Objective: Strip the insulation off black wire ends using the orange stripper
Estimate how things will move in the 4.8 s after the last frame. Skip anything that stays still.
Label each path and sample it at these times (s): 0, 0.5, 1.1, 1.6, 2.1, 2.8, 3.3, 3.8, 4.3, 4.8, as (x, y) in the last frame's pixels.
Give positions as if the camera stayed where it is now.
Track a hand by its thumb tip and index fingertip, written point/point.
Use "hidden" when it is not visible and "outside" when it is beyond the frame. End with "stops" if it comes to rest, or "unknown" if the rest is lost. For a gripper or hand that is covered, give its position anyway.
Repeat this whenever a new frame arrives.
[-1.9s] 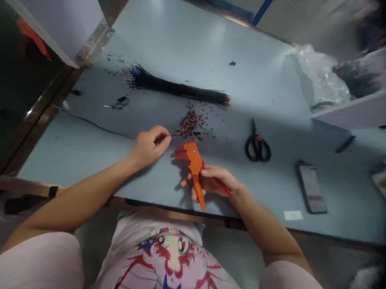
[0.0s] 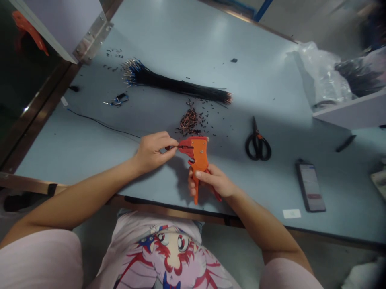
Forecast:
orange wire stripper: (200, 160) (203, 159) (222, 146) (200, 158) (202, 158) (204, 156) (202, 160) (202, 161) (201, 161) (203, 157)
single black wire: (127, 134) (131, 135) (128, 132) (125, 127) (125, 127) (137, 134) stops
left hand: (176, 147)/(178, 149) (176, 148)/(176, 151) (173, 139)/(174, 140) (171, 139)/(174, 138) (171, 139)/(171, 141) (185, 155)/(187, 155) (187, 158)/(190, 158) (188, 158)/(193, 158) (188, 160)/(194, 160) (188, 157)/(190, 158)
right hand: (195, 174)/(191, 177) (197, 169)/(201, 182) (223, 151)/(215, 155) (203, 171)/(195, 169) (207, 166)/(196, 171) (202, 172)/(193, 167) (202, 174)/(192, 173) (201, 172)/(193, 175) (199, 170)/(194, 178) (202, 161)/(199, 172)

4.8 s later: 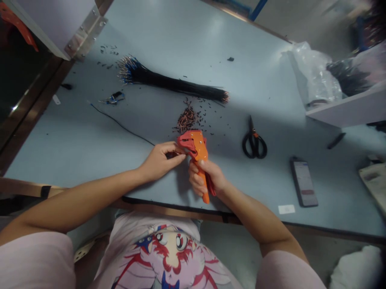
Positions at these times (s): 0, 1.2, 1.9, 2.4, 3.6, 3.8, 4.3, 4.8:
orange wire stripper: (201, 156) (208, 147) (201, 154) (199, 157) (199, 160) (200, 157) (204, 152) (199, 157)
single black wire: (136, 135) (124, 130) (127, 126) (131, 131) (130, 135) (131, 135) (127, 129) (129, 129)
left hand: (186, 155)/(188, 156) (171, 140)/(173, 135) (169, 139)/(172, 140) (174, 145)/(175, 145) (173, 148)/(174, 152) (174, 147)/(174, 150) (171, 139)/(174, 140) (175, 144)/(176, 145)
right hand: (200, 159)/(197, 170) (210, 153)/(197, 155) (197, 165)/(189, 167) (195, 167)/(188, 171) (193, 169)/(192, 181) (195, 164)/(198, 178) (203, 161)/(195, 164) (197, 168)/(189, 171)

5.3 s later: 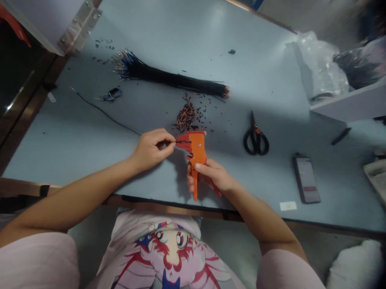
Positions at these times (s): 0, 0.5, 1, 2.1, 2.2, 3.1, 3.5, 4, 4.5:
orange wire stripper: (199, 155) (199, 157) (220, 139) (199, 156) (199, 156) (224, 139) (212, 147) (214, 145) (234, 138)
single black wire: (127, 128) (130, 130) (123, 124) (130, 126) (130, 126) (124, 122) (129, 123) (144, 135) (130, 132)
left hand: (174, 143)/(174, 145) (173, 145)/(173, 149) (169, 136)/(171, 138) (174, 144)/(175, 146) (174, 144)/(174, 147) (166, 138)/(166, 142) (171, 139)/(172, 141) (180, 161)/(177, 162) (172, 149)/(171, 150)
right hand: (194, 165)/(190, 173) (192, 166)/(193, 178) (218, 144)/(209, 149) (194, 168)/(190, 174) (194, 168)/(190, 174) (218, 145)/(213, 154) (207, 161)/(198, 161) (195, 163)/(198, 152) (209, 150)/(215, 145)

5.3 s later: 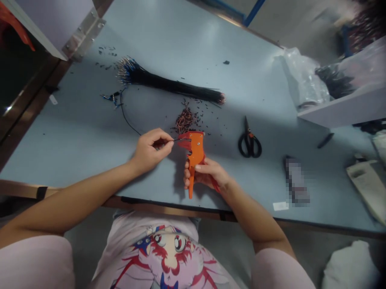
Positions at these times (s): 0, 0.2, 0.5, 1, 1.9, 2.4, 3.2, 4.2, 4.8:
orange wire stripper: (197, 155) (198, 155) (197, 157) (197, 159) (197, 158) (197, 158) (209, 145) (197, 150) (198, 150)
single black wire: (136, 131) (137, 132) (139, 134) (140, 133) (142, 134) (142, 133) (133, 128) (131, 129) (145, 135)
left hand: (172, 142)/(172, 144) (173, 143)/(173, 143) (174, 144)/(175, 145) (173, 146)/(174, 148) (174, 146)/(173, 149) (174, 146)/(173, 149) (165, 138)/(167, 138) (168, 135)/(170, 135) (181, 149)/(182, 149)
right hand: (196, 169)/(187, 167) (197, 168)/(188, 168) (195, 171)/(187, 171) (190, 170)/(189, 175) (189, 170)/(192, 178) (187, 175)/(192, 180) (211, 157)/(199, 153) (194, 169)/(187, 162) (198, 164)/(188, 164)

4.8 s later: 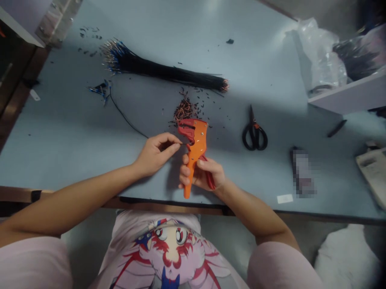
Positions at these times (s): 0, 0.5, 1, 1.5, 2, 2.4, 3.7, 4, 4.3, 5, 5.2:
orange wire stripper: (198, 147) (195, 149) (195, 148) (195, 148) (197, 142) (203, 139) (208, 136) (213, 134) (208, 132) (197, 143) (195, 145)
single black wire: (139, 132) (138, 133) (139, 133) (138, 133) (138, 132) (115, 125) hidden (103, 127) (117, 126) (123, 127) (126, 128)
left hand: (180, 146)/(181, 145) (182, 146)/(183, 147) (182, 148)/(184, 148) (182, 148)/(185, 149) (182, 145)/(183, 148) (156, 121)/(158, 120) unknown
right hand: (199, 162)/(188, 162) (195, 161)/(187, 165) (193, 159)/(187, 165) (193, 158)/(189, 166) (194, 144)/(192, 156) (202, 155)/(191, 153) (205, 143)/(197, 142) (207, 145)/(199, 141) (205, 141)/(196, 139) (195, 158)/(186, 157) (194, 160)/(185, 160)

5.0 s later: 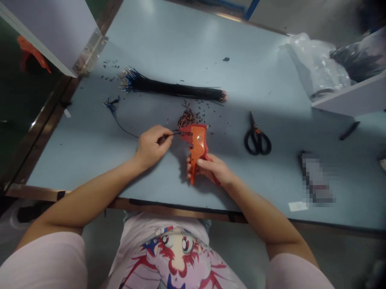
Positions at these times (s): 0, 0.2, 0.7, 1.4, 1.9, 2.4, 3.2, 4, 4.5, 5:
orange wire stripper: (198, 148) (197, 149) (196, 150) (198, 155) (199, 154) (220, 136) (199, 151) (200, 152) stops
single black wire: (134, 136) (137, 136) (138, 138) (141, 137) (142, 136) (136, 131) (142, 135) stops
left hand: (171, 137)/(173, 137) (173, 139)/(176, 140) (174, 140)/(175, 142) (174, 142)/(175, 145) (174, 141)/(176, 144) (170, 136)/(170, 136) (175, 141)/(176, 143) (174, 142)/(175, 145) (172, 142)/(174, 143) (173, 144)/(173, 147)
right hand: (197, 161)/(189, 161) (195, 163)/(188, 164) (194, 163)/(189, 166) (191, 168)/(192, 172) (193, 167)/(194, 172) (213, 146)/(212, 153) (198, 166)/(191, 168) (197, 164)/(196, 173) (200, 170)/(189, 172) (198, 170)/(190, 175)

